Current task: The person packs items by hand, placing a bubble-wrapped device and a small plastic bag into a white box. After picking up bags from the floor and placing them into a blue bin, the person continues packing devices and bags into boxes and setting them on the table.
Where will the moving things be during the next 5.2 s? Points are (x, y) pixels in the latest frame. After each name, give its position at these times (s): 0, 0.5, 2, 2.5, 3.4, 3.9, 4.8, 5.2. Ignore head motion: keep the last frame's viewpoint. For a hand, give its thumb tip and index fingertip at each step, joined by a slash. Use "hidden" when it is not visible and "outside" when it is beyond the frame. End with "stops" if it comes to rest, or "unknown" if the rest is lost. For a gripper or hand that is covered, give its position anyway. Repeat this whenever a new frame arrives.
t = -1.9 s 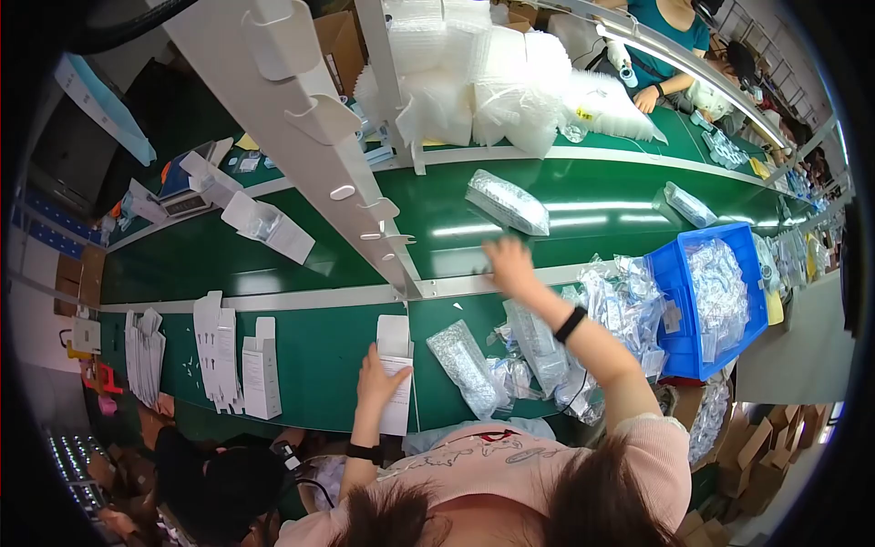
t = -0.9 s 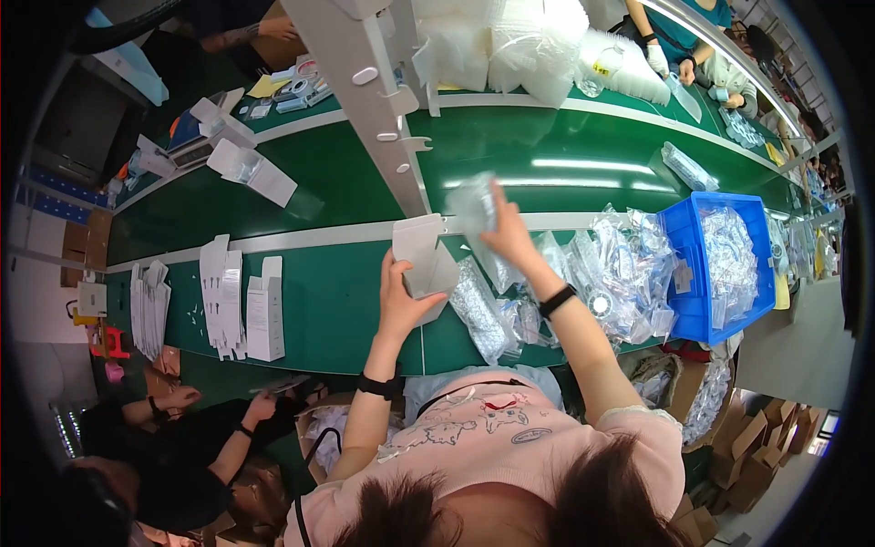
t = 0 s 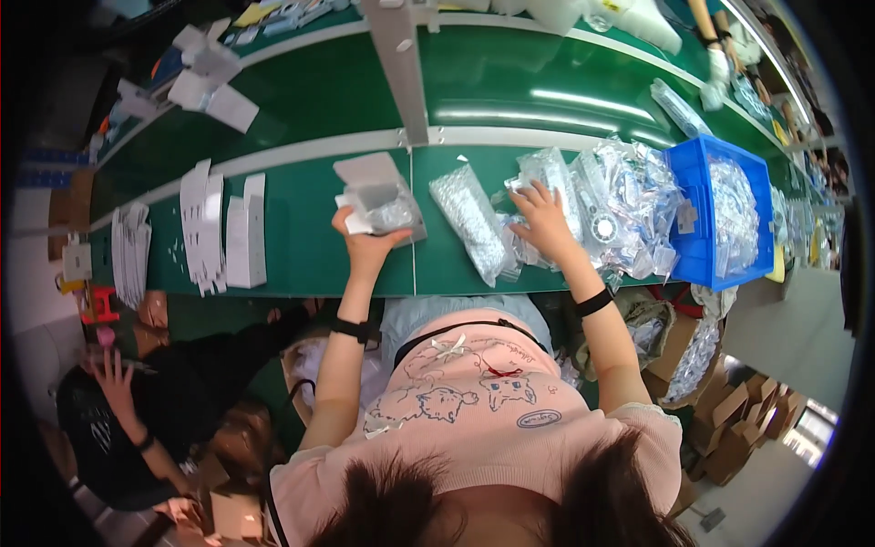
white cardboard box: (380, 201) (375, 202) (388, 204) (382, 208) (324, 114) stops
white cardboard box: (246, 235) (246, 235) (246, 235) (246, 235) (408, 205) (401, 184) (395, 186) (403, 177)
bubble-wrapped device: (678, 109) (678, 109) (678, 109) (678, 109) (678, 109) (588, 79) (419, 109) (405, 173)
small plastic bag of parts: (526, 226) (526, 216) (386, 212) (391, 228) hidden hidden hidden hidden
left hand: (409, 232)/(351, 203) (398, 278)/(357, 272) (377, 209)/(362, 199) (325, 227)/(284, 194) (422, 251)/(363, 207) (419, 225)/(384, 165) (433, 195)/(391, 185) (427, 212)/(378, 187)
right hand: (518, 227)/(514, 198) (532, 221)/(525, 203) (412, 251)/(396, 233) (405, 244)/(392, 176) (444, 186)/(408, 172) (584, 85)/(583, 59) (419, 152)/(442, 111) (521, 189)/(514, 179)

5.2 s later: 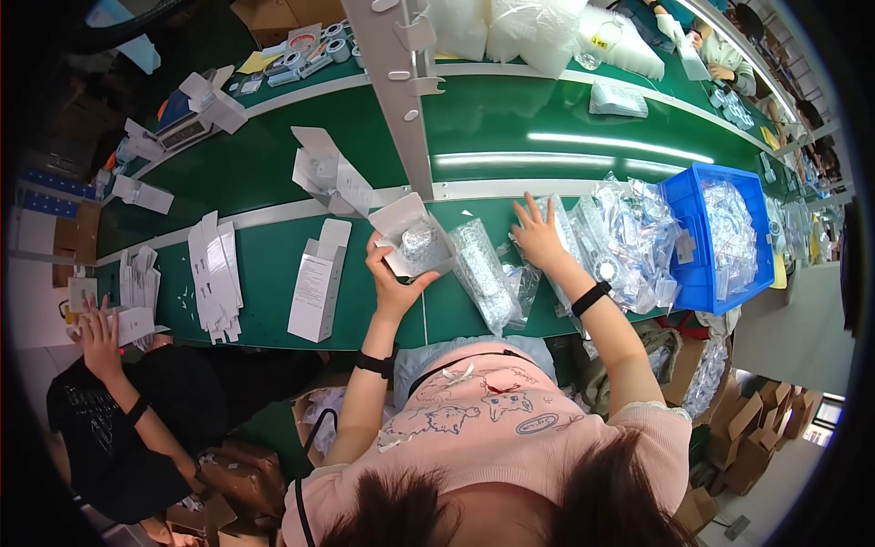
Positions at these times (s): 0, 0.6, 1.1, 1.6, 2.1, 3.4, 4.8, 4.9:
white cardboard box: (330, 174) (330, 174) (330, 174) (327, 171) (292, 202) stops
white cardboard box: (413, 239) (410, 241) (408, 242) (397, 215) (329, 179) (335, 181) stops
white cardboard box: (317, 283) (317, 283) (317, 283) (317, 283) (317, 283) (403, 266) (390, 220) (390, 219)
bubble-wrapped device: (418, 242) (414, 249) (402, 229) (392, 212) (327, 178) (337, 180) stops
bubble-wrapped device: (618, 100) (618, 100) (618, 100) (618, 100) (618, 100) (618, 100) (451, 237) (440, 236)
small plastic bag of parts: (526, 246) (468, 236) (422, 252) (417, 239) (350, 201) hidden hidden hidden
left hand: (437, 270)/(389, 249) (420, 260)/(406, 248) (405, 251)/(392, 248) (355, 194)/(292, 174) (334, 233)/(266, 227) (418, 305)/(382, 241) (427, 251)/(380, 243) (425, 256)/(379, 249)
right hand: (525, 238)/(517, 229) (483, 232)/(493, 211) (440, 277)/(429, 238) (410, 254)/(417, 197) (346, 218)/(356, 163) (486, 245)/(466, 213) (442, 211)/(453, 193) (427, 216)/(440, 201)

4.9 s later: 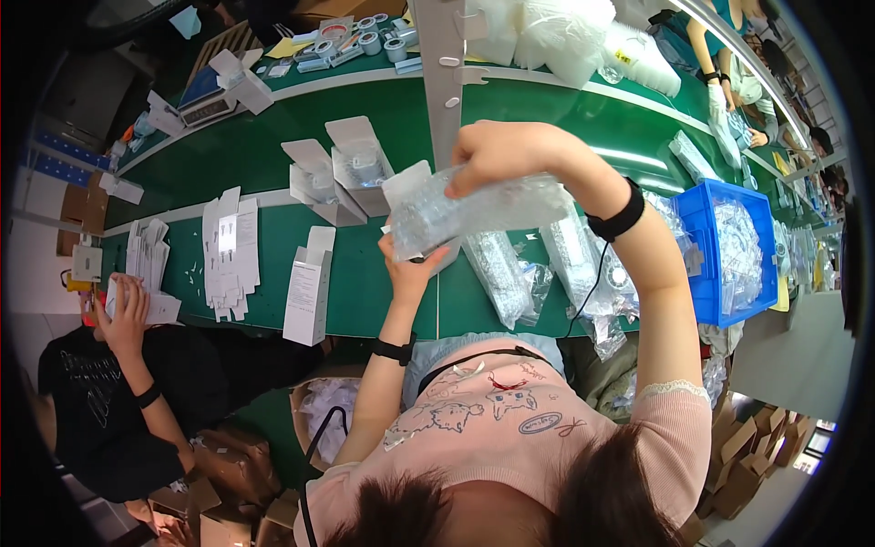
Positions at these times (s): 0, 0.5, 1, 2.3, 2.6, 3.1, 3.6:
white cardboard box: (413, 205) (416, 239) (415, 239) (415, 244) (391, 225) (340, 228) (340, 228)
white cardboard box: (309, 289) (309, 289) (309, 289) (331, 275) (340, 304) (320, 308) (468, 272)
bubble-wrapped device: (476, 211) (423, 222) (418, 243) hidden hidden hidden hidden
small plastic bag of parts: (536, 283) (536, 283) (527, 268) (423, 261) (403, 243) hidden hidden
left hand: (443, 246)/(398, 236) (440, 261)/(395, 246) (415, 257)/(402, 245) (346, 307)/(324, 271) (361, 327)/(319, 294) (366, 337)/(301, 339) (470, 332)/(433, 255)
right hand: (456, 199)/(468, 187) (423, 208)/(414, 188) (530, 279)/(525, 263) (441, 271)/(447, 212) (413, 265)/(409, 211) (379, 260)/(390, 210) (496, 271)/(455, 259)

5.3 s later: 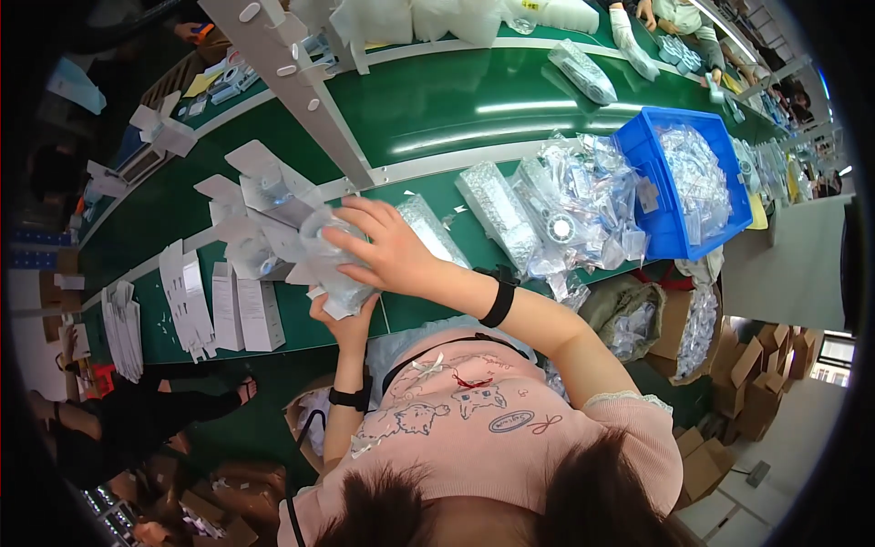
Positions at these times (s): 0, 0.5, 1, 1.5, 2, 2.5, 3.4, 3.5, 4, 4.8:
white cardboard box: (325, 280) (356, 259) (363, 246) (382, 217) (417, 229) stops
bubble-wrapped device: (332, 253) (346, 237) (367, 245) (384, 218) (434, 231) hidden hidden hidden hidden hidden
small plastic bag of parts: hidden hidden (570, 170) (586, 142) (585, 388) (530, 405) (523, 396) (525, 391) hidden hidden
large bunch of small plastic bags: hidden hidden hidden (566, 381) (566, 381) (566, 381) (566, 381) (566, 381) (566, 383) (581, 409)
left hand: (378, 293)/(329, 293) (401, 262)/(350, 244) (393, 270)/(334, 258) (403, 245)/(349, 216) (490, 342)/(501, 332) (524, 310)/(527, 298) (534, 348)/(535, 344) (549, 372)/(551, 370) (562, 368)/(569, 373) (574, 397)/(577, 403)
right hand: (360, 261)/(342, 232) (379, 263)/(361, 251) (574, 182)/(578, 165) (592, 146)/(598, 138) (608, 389)/(609, 387) (546, 395)/(547, 389) (525, 411)/(524, 413) (529, 405)/(528, 409) (555, 386)/(556, 395) (570, 404)/(568, 410)

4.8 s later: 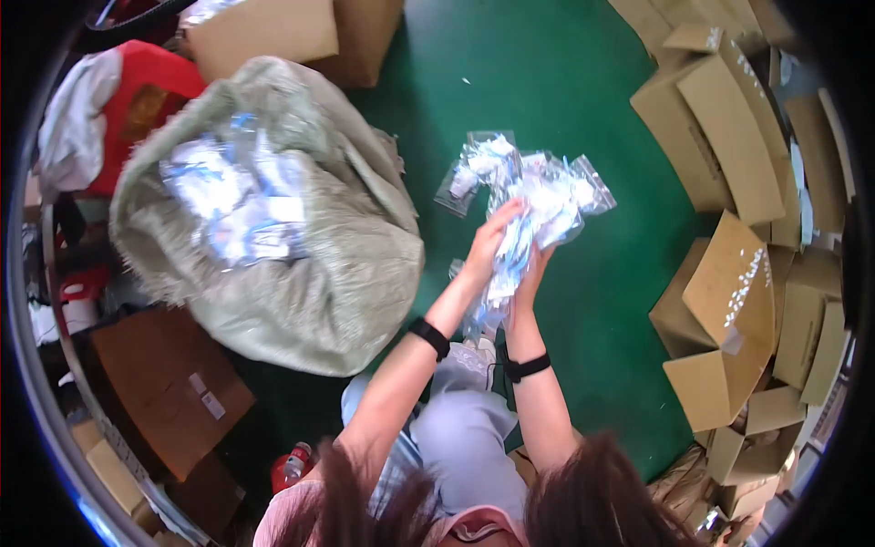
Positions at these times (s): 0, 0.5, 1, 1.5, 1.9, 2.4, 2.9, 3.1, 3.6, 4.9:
large bunch of small plastic bags: (536, 219) (487, 259) (449, 282) (501, 259) (589, 536) hidden hidden hidden hidden hidden
small bunch of small plastic bags: (476, 167) (476, 167) (476, 167) (476, 167) (476, 167) (476, 167) (476, 167) (476, 167) (476, 167) (581, 87)
left hand: (506, 232)/(523, 211) (464, 265)/(476, 241) (433, 266)/(447, 241) (475, 250)/(484, 223) unknown
right hand: (527, 241)/(545, 225) (487, 277)/(505, 248) (455, 269)/(469, 250) (505, 262)/(518, 237) (597, 497)/(517, 414) unknown

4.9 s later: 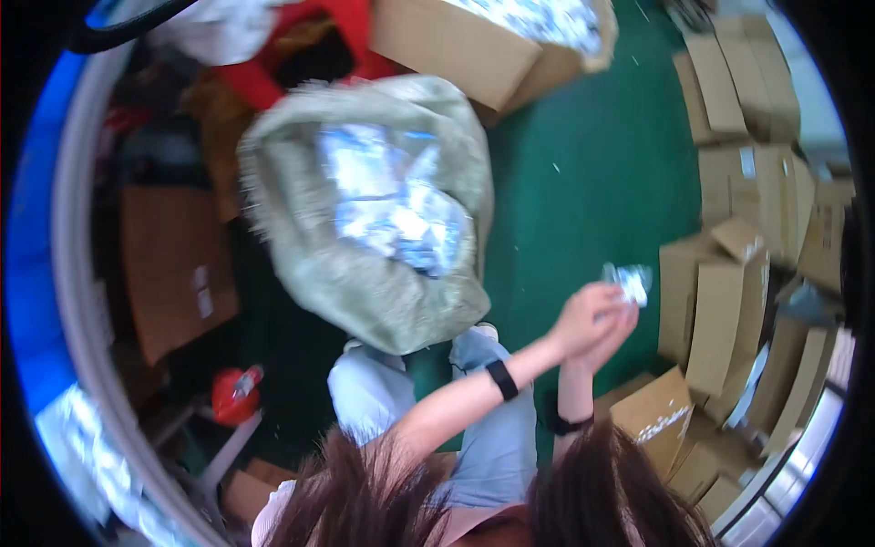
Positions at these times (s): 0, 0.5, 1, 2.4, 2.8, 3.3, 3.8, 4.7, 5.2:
bubble-wrapped device: (164, 480) (164, 480) (164, 480) (164, 480) (164, 480) (164, 480) (164, 480) (217, 525) outside

